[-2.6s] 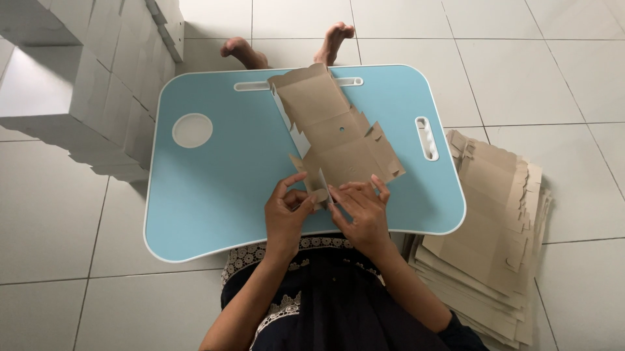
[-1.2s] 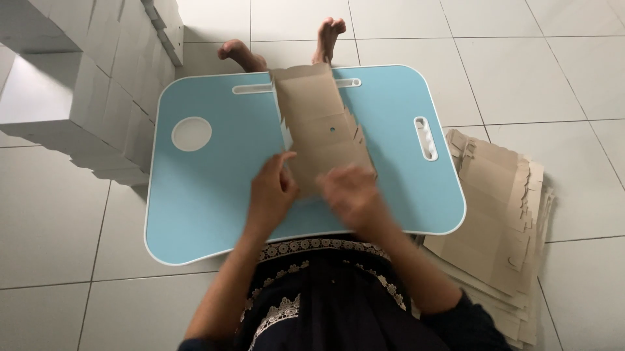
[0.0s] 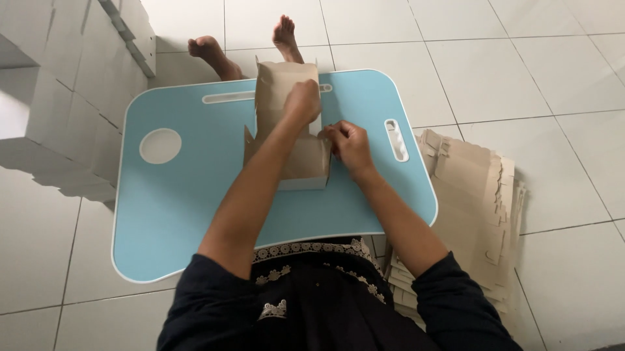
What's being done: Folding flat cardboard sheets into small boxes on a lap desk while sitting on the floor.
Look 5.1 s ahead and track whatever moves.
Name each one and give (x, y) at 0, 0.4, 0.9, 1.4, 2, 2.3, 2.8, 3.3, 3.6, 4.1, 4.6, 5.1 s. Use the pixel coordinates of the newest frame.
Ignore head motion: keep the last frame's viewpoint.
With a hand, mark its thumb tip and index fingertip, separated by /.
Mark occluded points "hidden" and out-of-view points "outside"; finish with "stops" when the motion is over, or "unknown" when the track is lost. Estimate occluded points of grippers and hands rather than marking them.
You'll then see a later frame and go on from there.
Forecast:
white cardboard box with brown inside: (288, 132) (280, 118) (277, 117) (276, 120) (275, 120) (275, 121) (280, 120) (283, 115) (281, 116) (287, 118) (286, 112) (293, 105)
left hand: (311, 98)/(313, 101) (308, 115)/(314, 111) (309, 121)/(312, 118) (307, 126)/(309, 122) (307, 129)/(310, 124) (308, 129)/(312, 122) (312, 134)/(316, 125) (318, 131)/(319, 124) (322, 132)/(318, 131) (260, 125)/(263, 116) (248, 127)/(240, 120) (244, 132)/(243, 121)
right hand: (326, 128)/(325, 139) (332, 118)/(330, 129) (330, 117)/(329, 132) (329, 119)/(329, 133) (329, 119)/(332, 131) (324, 127)/(330, 138) (322, 131)/(330, 139) (324, 122)/(328, 134) (324, 120)/(327, 130) (330, 124)/(335, 122) (248, 120)/(252, 113) (262, 127)/(258, 112)

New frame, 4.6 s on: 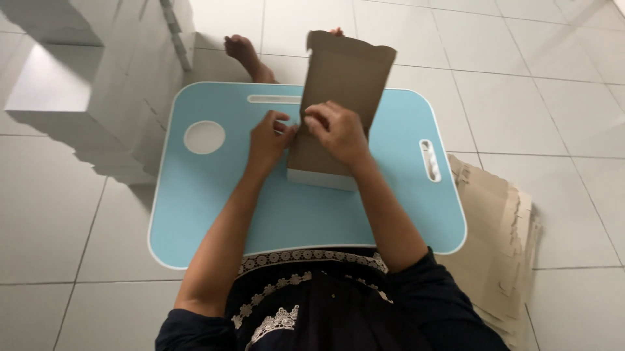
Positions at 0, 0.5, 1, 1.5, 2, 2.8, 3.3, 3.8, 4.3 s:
white cardboard box with brown inside: (337, 117) (343, 112) (340, 113) (337, 112) (331, 111) (314, 131) (321, 141) (321, 128) (311, 127)
left hand: (296, 127)/(287, 120) (294, 131)/(292, 121) (294, 128)/(289, 120) (290, 125)/(287, 121) (288, 114)/(291, 108) (288, 115)/(285, 128) (293, 107)/(287, 115) (291, 101)/(285, 85) (358, 98)/(362, 92)
right hand: (306, 120)/(309, 114) (310, 128)/(308, 114) (311, 130)/(305, 119) (307, 133)/(299, 128) (299, 138)/(287, 128) (363, 98)/(358, 104) (363, 103)/(369, 120) (347, 110)/(369, 82) (344, 116)/(363, 93)

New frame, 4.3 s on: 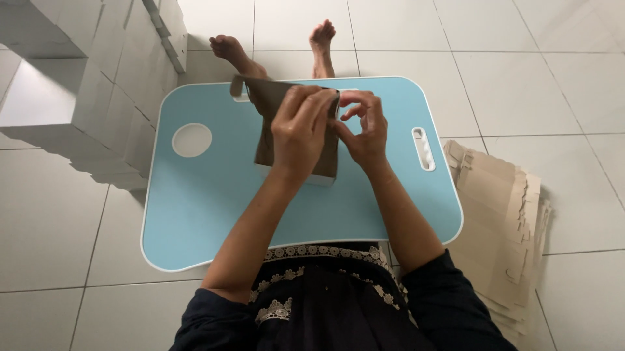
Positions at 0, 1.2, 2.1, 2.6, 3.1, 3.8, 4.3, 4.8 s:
white cardboard box with brown inside: (291, 132) (278, 128) (314, 138) (323, 137) (328, 135) (333, 136) (332, 134) (319, 132)
left hand: (334, 98)/(336, 91) (327, 119)/(332, 108) (293, 112)/(276, 108) (298, 127)/(295, 117) (290, 123)/(289, 118) (288, 122)/(284, 118) (298, 133)/(291, 130) (271, 107)/(262, 82)
right hand: (326, 117)/(343, 91) (326, 117)/(337, 104) (358, 104)/(362, 106) (291, 106)/(289, 107) (295, 118)/(294, 116) (296, 126)/(297, 122) (297, 128)/(299, 125) (296, 131)/(288, 113)

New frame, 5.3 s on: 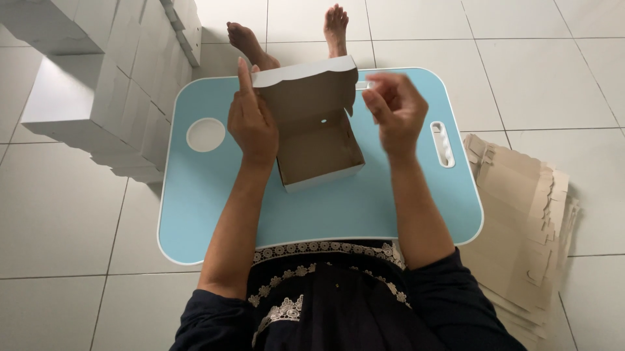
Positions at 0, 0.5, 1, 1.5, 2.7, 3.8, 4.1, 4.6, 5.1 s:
white cardboard box with brown inside: (312, 122) (317, 125) (324, 124) (324, 127) (325, 126) (325, 123) (323, 123) (318, 113) (314, 112)
left hand: (257, 89)/(242, 65) (270, 93)/(257, 65) (273, 104)/(282, 93) (276, 111)/(293, 90) (283, 117)/(297, 92) (301, 127)/(293, 102) (299, 124)/(290, 101) (321, 135)/(299, 102) (320, 136)/(303, 107)
right hand: (360, 96)/(366, 82) (355, 105)/(359, 112) (362, 96)/(359, 100) (364, 110)/(348, 89) (371, 115)/(356, 85) (353, 122)/(356, 104) (362, 115)/(363, 105) (359, 126)/(366, 97) (355, 127)/(364, 104)

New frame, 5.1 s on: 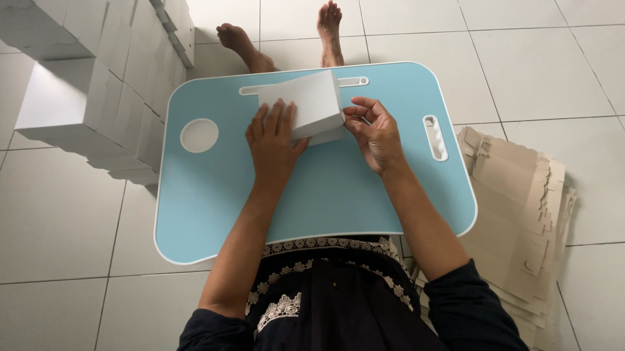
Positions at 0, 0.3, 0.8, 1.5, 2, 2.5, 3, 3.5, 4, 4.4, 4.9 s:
white cardboard box with brown inside: (303, 108) (301, 107) (300, 106) (302, 106) (303, 108) (293, 107) (299, 109) (303, 112) (300, 108) (158, 103) outside
left hand: (311, 133)/(292, 103) (311, 131)/(286, 101) (321, 133)/(290, 101) (323, 132)/(295, 102) (319, 132)/(298, 105) (319, 124)/(305, 101) (323, 123)/(305, 91) (270, 108)/(258, 76) (270, 107)/(248, 88) (109, 142)/(81, 142) outside
right hand: (345, 122)/(353, 98) (340, 127)/(346, 113) (338, 126)/(343, 120) (339, 122)/(349, 113) (345, 121)/(342, 112) (337, 130)/(343, 108) (346, 116)/(350, 96) (336, 125)/(331, 100) (341, 107)/(331, 86) (289, 127)/(283, 102) (256, 155)/(243, 130)

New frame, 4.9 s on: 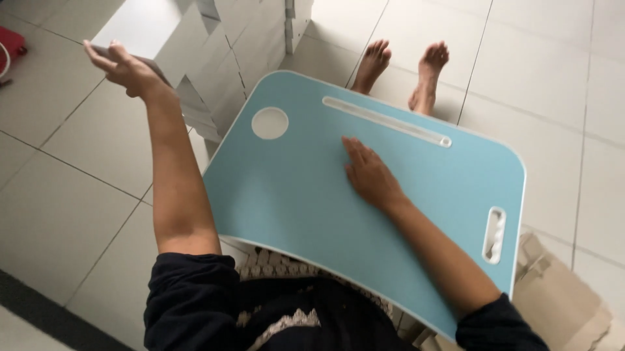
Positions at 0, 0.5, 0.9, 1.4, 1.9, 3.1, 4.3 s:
white cardboard box with brown inside: (146, 34) (179, 41) stops
flat brown cardboard sheet: (557, 302) (557, 302) (557, 302) (557, 302) (558, 325) (576, 324) (561, 204)
left hand: (109, 44)/(86, 41) (128, 52)/(105, 47) (369, 133)/(382, 117) (399, 164)/(413, 144) (468, 206)/(485, 184) (474, 206)/(491, 188) (468, 150)/(478, 132)
right hand: (348, 165)/(348, 137) (378, 161)/(373, 139) (407, 157)/(407, 147) (490, 192)/(510, 181) (533, 285)/(548, 278) (537, 293)/(546, 280) (489, 173)/(485, 170)

